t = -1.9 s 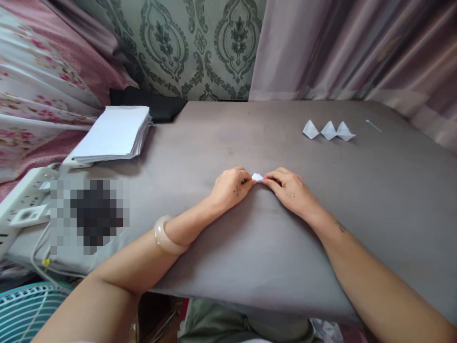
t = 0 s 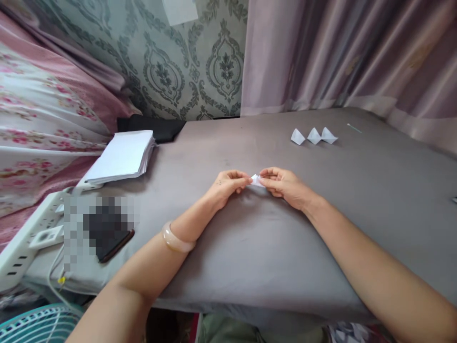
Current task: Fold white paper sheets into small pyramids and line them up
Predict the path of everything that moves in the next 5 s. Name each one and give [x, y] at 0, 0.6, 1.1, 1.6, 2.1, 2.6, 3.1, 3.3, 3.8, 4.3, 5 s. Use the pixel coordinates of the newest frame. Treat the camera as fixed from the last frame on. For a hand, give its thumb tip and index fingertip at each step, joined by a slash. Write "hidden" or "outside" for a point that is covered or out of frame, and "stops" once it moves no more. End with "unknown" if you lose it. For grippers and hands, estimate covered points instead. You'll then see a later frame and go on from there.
left hand: [254, 181]/[249, 181] [255, 175]/[252, 186] [262, 178]/[250, 190] [253, 185]/[255, 182] [255, 186]/[255, 185] [250, 181]/[249, 183] [239, 184]/[247, 185] [238, 185]/[247, 185] [247, 186]/[244, 186] [245, 183]/[245, 186] [240, 181]/[248, 180]
right hand: [257, 179]/[260, 178] [255, 181]/[261, 192] [261, 179]/[262, 193] [256, 187]/[251, 184] [258, 185]/[252, 185] [258, 182]/[255, 183] [267, 183]/[262, 180] [269, 183]/[260, 182] [267, 187]/[258, 186] [262, 191]/[259, 198] [259, 196]/[249, 196]

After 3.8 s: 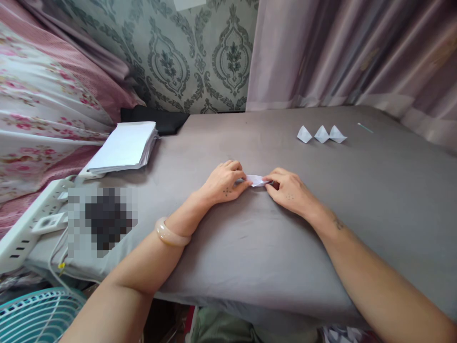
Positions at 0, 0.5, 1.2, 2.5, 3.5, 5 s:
small folded white paper pyramid: [256, 181] [254, 182] [251, 180] [248, 171] [239, 176] [287, 134]
left hand: [249, 183]/[246, 183] [247, 180]/[247, 182] [242, 178]/[250, 177] [244, 172]/[251, 164] [241, 165]/[242, 167] [235, 163]/[237, 165]
right hand: [269, 185]/[260, 183] [264, 189]/[260, 196] [261, 194]/[250, 193] [255, 185]/[250, 182] [250, 189]/[246, 189] [292, 140]/[288, 143]

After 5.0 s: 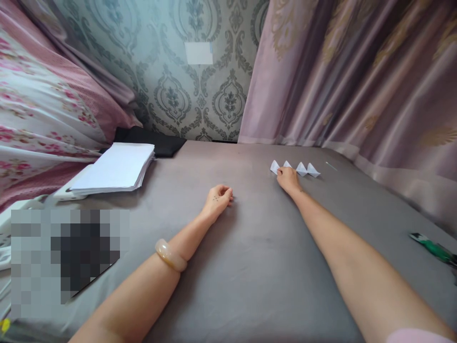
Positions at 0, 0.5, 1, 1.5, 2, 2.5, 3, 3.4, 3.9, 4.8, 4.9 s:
white paper sheet: [116, 165] [116, 165] [116, 165] [116, 165] [124, 161] [122, 163] [126, 170] [225, 204] [238, 204] [238, 199] [238, 200]
left hand: [232, 190]/[233, 192] [232, 192]/[233, 194] [221, 192]/[224, 193] [133, 172]/[129, 168] [138, 183]/[123, 171] [125, 178]/[125, 179] [150, 187]/[159, 184] [230, 234]/[238, 235] [240, 252]/[239, 212] [220, 207]/[214, 212] [220, 207]/[214, 211]
right hand: [279, 172]/[275, 174] [269, 190]/[265, 183] [237, 213]/[232, 211] [236, 212]/[233, 209] [237, 212]/[232, 210] [237, 212]/[232, 210] [237, 212]/[232, 207] [250, 212]/[243, 198] [256, 216]/[245, 214] [257, 205]/[262, 213] [258, 205]/[263, 212]

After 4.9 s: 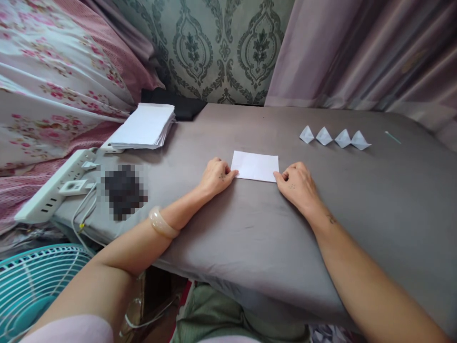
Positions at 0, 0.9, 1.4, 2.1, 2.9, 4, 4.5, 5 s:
white paper sheet: [255, 166] [258, 167] [263, 164] [265, 170] [264, 162] [260, 164] stops
left hand: [236, 172]/[229, 174] [261, 182]/[257, 183] [253, 182]/[254, 185] [245, 175]/[254, 174] [251, 167]/[247, 173] [250, 169]/[245, 173] [253, 172]/[262, 166] [248, 174]/[254, 163]
right hand: [277, 174]/[281, 182] [271, 183]/[268, 185] [266, 184]/[264, 187] [283, 187]/[268, 179] [276, 169]/[281, 178] [274, 169]/[281, 178] [274, 171]/[261, 163] [276, 172]/[262, 166]

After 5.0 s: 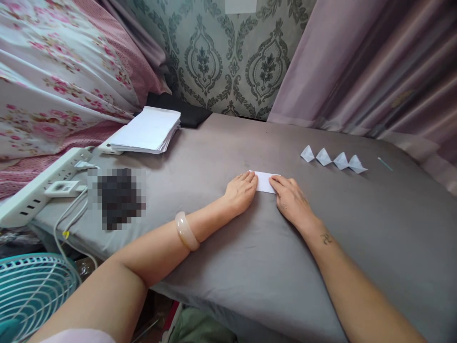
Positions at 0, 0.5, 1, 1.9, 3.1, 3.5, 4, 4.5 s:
left hand: [251, 189]/[257, 178] [253, 187]/[255, 179] [254, 188]/[250, 180] [242, 191]/[252, 191] [251, 186]/[249, 189] [251, 187]/[248, 187] [251, 186]/[260, 183] [253, 186]/[253, 175]
right hand: [279, 189]/[265, 181] [277, 186]/[274, 178] [277, 191]/[282, 170] [279, 199]/[270, 195] [273, 191]/[278, 197] [274, 190]/[279, 197] [277, 193]/[285, 198] [254, 201]/[255, 189]

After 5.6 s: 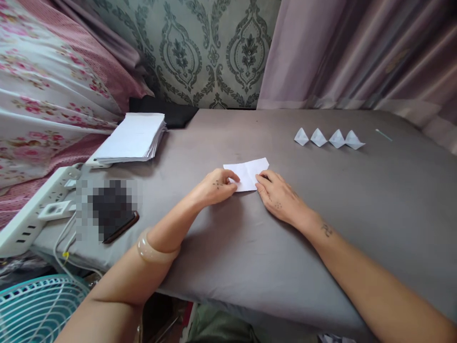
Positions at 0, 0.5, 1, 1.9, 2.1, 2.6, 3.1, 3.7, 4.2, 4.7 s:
left hand: [231, 188]/[239, 183] [236, 186]/[243, 185] [250, 175]/[241, 181] [242, 175]/[244, 169] [242, 175]/[244, 169] [243, 174]/[250, 173] [260, 197]/[250, 183] [260, 201]/[239, 176] [248, 180]/[250, 182] [254, 187]/[256, 183]
right hand: [258, 185]/[252, 179] [260, 184]/[252, 186] [271, 194]/[255, 193] [275, 195]/[253, 191] [275, 194]/[253, 192] [263, 192]/[252, 192] [261, 192]/[251, 191] [259, 191]/[251, 192] [257, 194]/[249, 193] [267, 187]/[259, 190]

